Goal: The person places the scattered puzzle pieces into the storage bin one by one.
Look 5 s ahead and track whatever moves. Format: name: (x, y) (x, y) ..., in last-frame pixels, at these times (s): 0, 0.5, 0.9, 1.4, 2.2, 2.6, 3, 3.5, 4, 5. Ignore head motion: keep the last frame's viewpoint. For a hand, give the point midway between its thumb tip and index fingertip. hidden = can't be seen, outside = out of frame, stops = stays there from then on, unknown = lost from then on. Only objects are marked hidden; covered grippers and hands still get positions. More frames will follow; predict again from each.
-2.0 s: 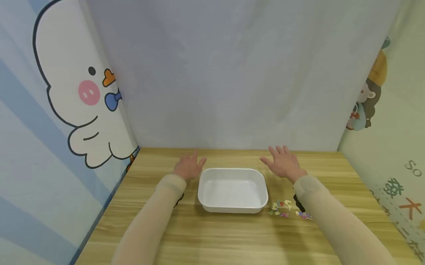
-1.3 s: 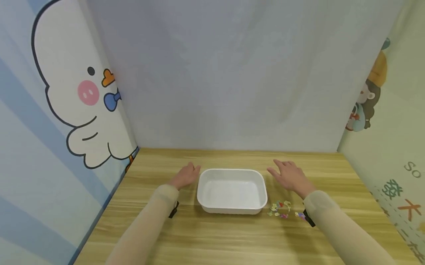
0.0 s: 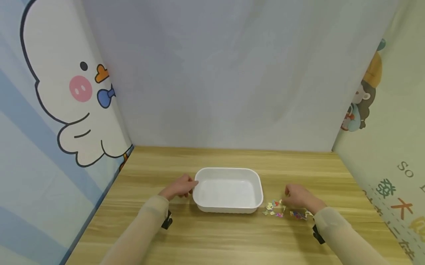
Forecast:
pale yellow puzzle piece: (282, 203) (282, 203) (282, 203) (283, 203) (282, 202) (283, 202) (282, 201) (279, 197) (276, 191) (268, 178)
right hand: (277, 195) (278, 200) (277, 200) (277, 201) (276, 198) (276, 198) (276, 196) (273, 192) (271, 186) (263, 174)

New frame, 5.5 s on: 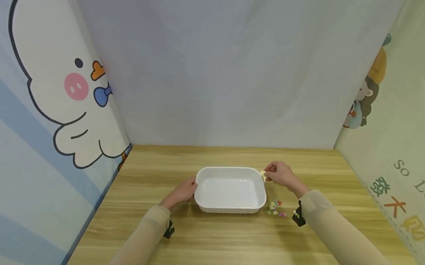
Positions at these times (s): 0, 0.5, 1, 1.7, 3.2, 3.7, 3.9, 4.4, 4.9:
pale yellow puzzle piece: (263, 174) (254, 172) (245, 172) (233, 172) (210, 185) (208, 185) stops
right hand: (259, 170) (251, 169) (243, 169) (230, 169) (210, 181) stops

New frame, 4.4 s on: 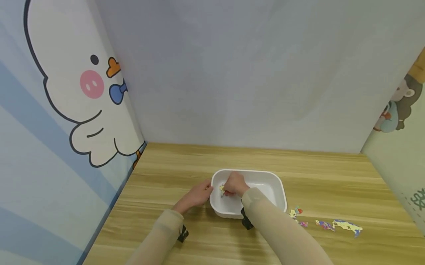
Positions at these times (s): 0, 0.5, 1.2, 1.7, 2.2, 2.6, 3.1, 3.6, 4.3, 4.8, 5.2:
right hand: (223, 186) (224, 185) (232, 171) (246, 166) (265, 167) (274, 171) (281, 178) (285, 186) (291, 198) (291, 204) (289, 206)

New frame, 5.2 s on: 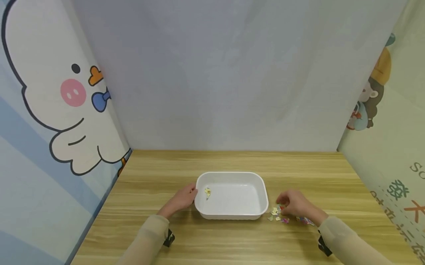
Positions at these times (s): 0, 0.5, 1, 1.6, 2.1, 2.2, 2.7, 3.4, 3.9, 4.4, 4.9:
red and teal puzzle piece: (281, 208) (281, 207) (282, 208) (282, 208) (282, 207) (283, 207) (283, 209) (283, 203) (281, 198) (279, 194) (279, 191)
right hand: (272, 204) (273, 204) (274, 205) (274, 204) (276, 204) (276, 203) (277, 204) (277, 198) (274, 194) (274, 190) (273, 186)

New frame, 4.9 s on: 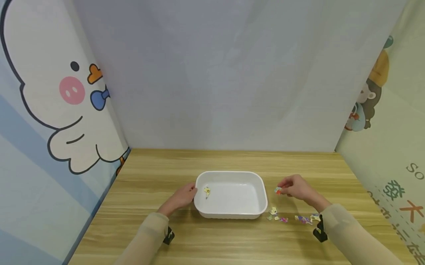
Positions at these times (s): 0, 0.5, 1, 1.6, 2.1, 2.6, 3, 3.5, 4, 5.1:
red and teal puzzle piece: (278, 191) (274, 186) (270, 183) (262, 178) (255, 177) (246, 175) (238, 178) (231, 179) (226, 180) (216, 186)
right hand: (273, 186) (269, 182) (265, 178) (257, 174) (250, 172) (241, 171) (234, 174) (228, 176) (222, 176) (212, 181)

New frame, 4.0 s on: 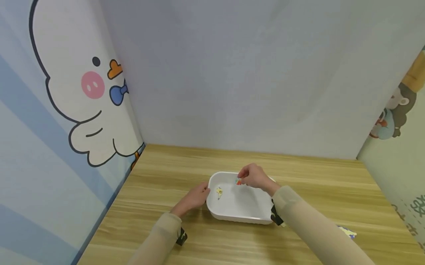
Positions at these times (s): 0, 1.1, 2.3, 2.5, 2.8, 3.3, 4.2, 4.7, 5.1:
red and teal puzzle piece: (239, 182) (228, 187) (227, 192) stops
right hand: (236, 178) (225, 182) (225, 187) (225, 187) (225, 186) (227, 183) (249, 166) (271, 171) (278, 178)

